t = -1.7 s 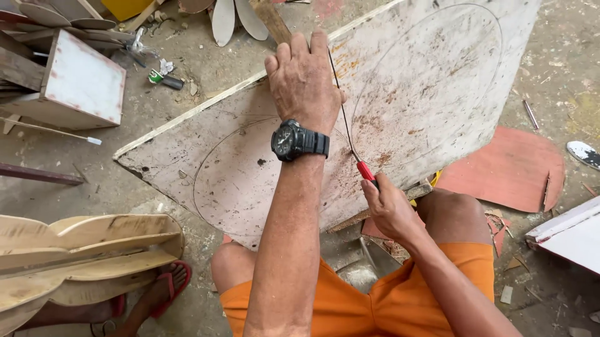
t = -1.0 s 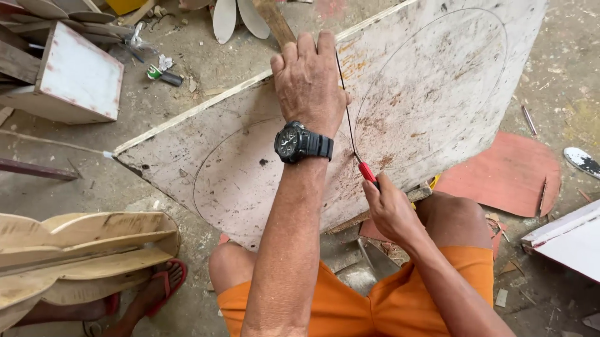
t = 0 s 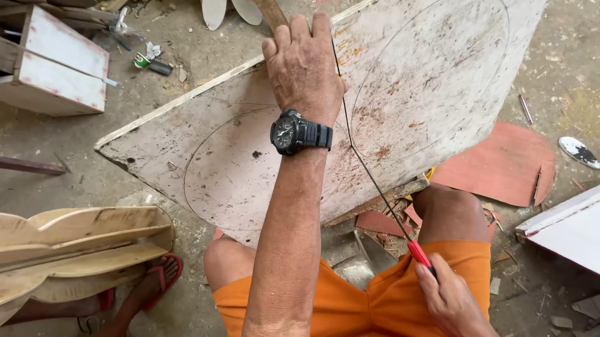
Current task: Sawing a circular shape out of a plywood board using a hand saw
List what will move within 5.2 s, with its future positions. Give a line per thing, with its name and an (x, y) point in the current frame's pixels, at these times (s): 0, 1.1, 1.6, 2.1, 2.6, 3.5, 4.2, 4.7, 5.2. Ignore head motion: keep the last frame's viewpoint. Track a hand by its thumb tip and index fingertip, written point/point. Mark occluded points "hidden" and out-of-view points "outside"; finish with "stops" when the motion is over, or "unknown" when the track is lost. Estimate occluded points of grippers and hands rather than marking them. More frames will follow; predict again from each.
hand saw with red and black handle: (415, 249) (370, 174) (362, 161) (405, 232) (399, 226) (368, 171) (361, 161) (387, 207) (402, 237)
left hand: (338, 82)/(320, 18) (335, 82)/(319, 21) (344, 87)/(320, 16) (339, 86)/(320, 15) (330, 78)/(319, 21) (317, 66)/(324, 23) (339, 85)/(318, 18) (330, 83)/(320, 24) (342, 91)/(319, 27)
right hand: (420, 267)/(432, 282) (373, 188)/(381, 203) (363, 173)/(372, 187) (407, 251)/(418, 262) (402, 243)/(399, 243) (370, 187)/(375, 199) (363, 174)/(371, 190) (388, 223)/(396, 234) (406, 256)/(409, 261)

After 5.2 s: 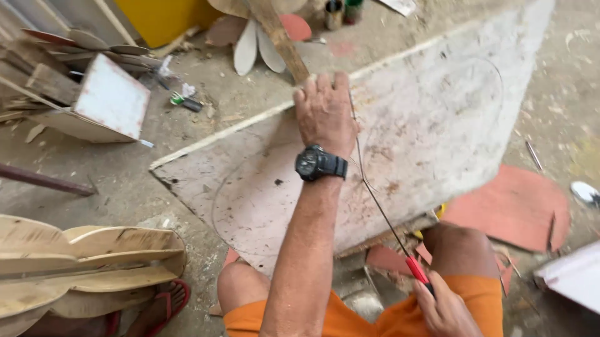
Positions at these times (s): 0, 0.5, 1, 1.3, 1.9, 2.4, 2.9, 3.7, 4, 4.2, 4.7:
hand saw with red and black handle: (413, 266) (373, 192) (393, 225) (379, 198) (372, 191) (405, 242) (417, 270) (432, 288) (376, 195) (379, 198) (383, 207)
left hand: (358, 127)/(340, 76) (356, 126)/(340, 76) (341, 117)/(343, 73) (358, 123)/(344, 75) (349, 122)/(345, 79) (334, 111)/(342, 72) (341, 119)/(341, 73) (342, 119)/(340, 72) (358, 123)/(343, 72) (359, 124)/(343, 72) (345, 117)/(345, 71)
right hand: (417, 284)/(421, 291) (374, 204)/(379, 218) (393, 238)/(407, 253) (378, 209)/(388, 225) (372, 202)/(379, 215) (405, 256)/(410, 263) (422, 288)/(428, 304) (436, 307)/(449, 324) (375, 208)/(385, 220) (379, 211)/(389, 227) (382, 217)/(387, 229)

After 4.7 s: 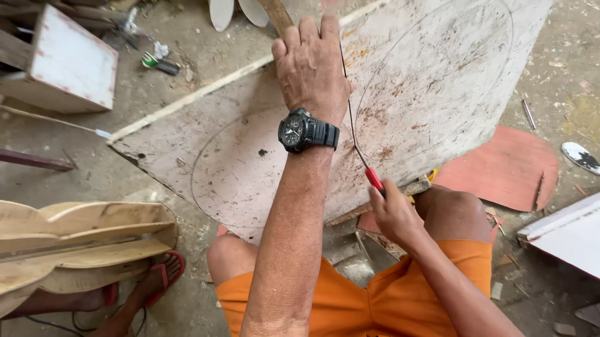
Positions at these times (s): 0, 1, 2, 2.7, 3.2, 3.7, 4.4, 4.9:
hand saw with red and black handle: (372, 176) (366, 170) (366, 170) (366, 164) (396, 211) (410, 238) (410, 245) (371, 173)
left hand: (330, 77)/(328, 19) (344, 84)/(326, 26) (342, 85)/(329, 23) (321, 53)/(331, 30) (321, 68)/(332, 24) (325, 76)/(327, 27) (339, 86)/(329, 22) (346, 90)/(332, 31)
right hand: (371, 187)/(375, 199) (366, 182)/(373, 197) (366, 188)/(366, 177) (367, 180)/(377, 192) (394, 228)/(399, 229) (410, 258)/(419, 267) (411, 266)/(420, 274) (372, 190)/(381, 201)

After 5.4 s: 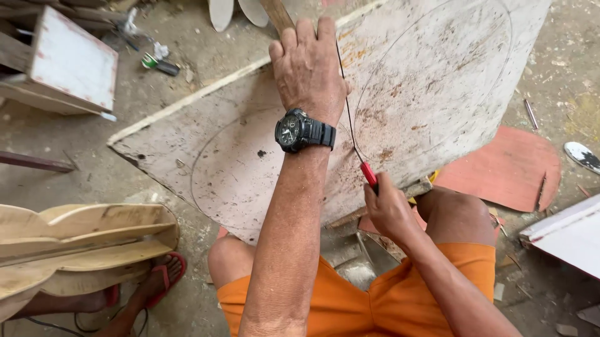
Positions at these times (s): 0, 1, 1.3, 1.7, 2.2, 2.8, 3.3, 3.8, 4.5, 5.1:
hand saw with red and black handle: (367, 170) (372, 180) (403, 235) (372, 184) (365, 171) (381, 202) (367, 175) (384, 196) (361, 167) (373, 179)
white plywood board with drawn circles: (363, 111) (361, 112) (360, 114) (360, 116) (360, 114) (360, 116) (360, 114) (360, 114) (346, 114) (346, 111)
left hand: (346, 87)/(324, 22) (341, 87)/(321, 29) (337, 88)/(322, 24) (334, 86)/(321, 32) (340, 88)/(316, 30) (333, 88)/(325, 27) (341, 87)/(323, 23) (333, 86)/(323, 27) (323, 60)/(327, 30) (315, 50)/(321, 29)
right hand: (366, 187)/(373, 193) (370, 196)/(381, 204) (400, 253)/(416, 261) (372, 199)/(385, 209) (363, 187)/(371, 193) (380, 217)/(395, 227) (366, 192)/(377, 198) (385, 220)/(392, 221) (357, 181)/(370, 191) (373, 198)/(384, 209)

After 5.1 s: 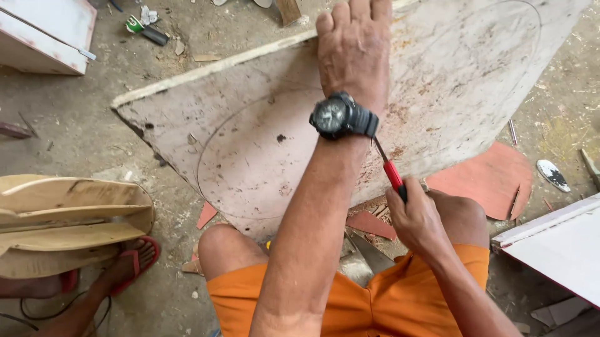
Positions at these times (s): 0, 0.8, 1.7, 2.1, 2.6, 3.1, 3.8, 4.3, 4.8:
hand saw with red and black handle: (391, 171) (406, 212) (416, 241) (382, 155) (386, 154) (389, 185) (410, 218) (407, 219) (380, 155)
white plywood board with drawn circles: (382, 96) (391, 99) (389, 98) (392, 97) (395, 96) (393, 99) (391, 96) (385, 100) (390, 99)
left hand: (359, 25)/(373, 1) (375, 69)/outside (373, 74)/outside (378, 69)/outside (369, 66)/(381, 6) (359, 32)/(378, 4) (362, 62)/outside (371, 74)/(366, 8) (366, 67)/(369, 1)
right hand: (390, 191)/(400, 203) (405, 232)/(407, 222) (413, 260)/(424, 268) (380, 175)/(391, 184) (386, 172)/(397, 185) (388, 203)/(395, 210) (407, 237)/(420, 246) (404, 239)/(408, 210) (379, 173)/(384, 180)

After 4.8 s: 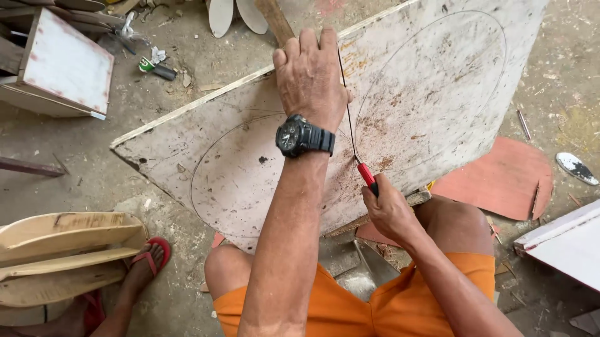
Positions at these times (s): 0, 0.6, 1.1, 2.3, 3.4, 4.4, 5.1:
hand saw with red and black handle: (365, 171) (365, 178) (420, 269) (404, 240) (370, 185) (405, 254) (392, 235)
right hand: (365, 189)/(372, 196) (363, 194)/(367, 202) (420, 290)/(436, 300) (402, 258)/(416, 267) (372, 204)/(387, 213) (403, 276)/(415, 281) (391, 255)/(400, 261)

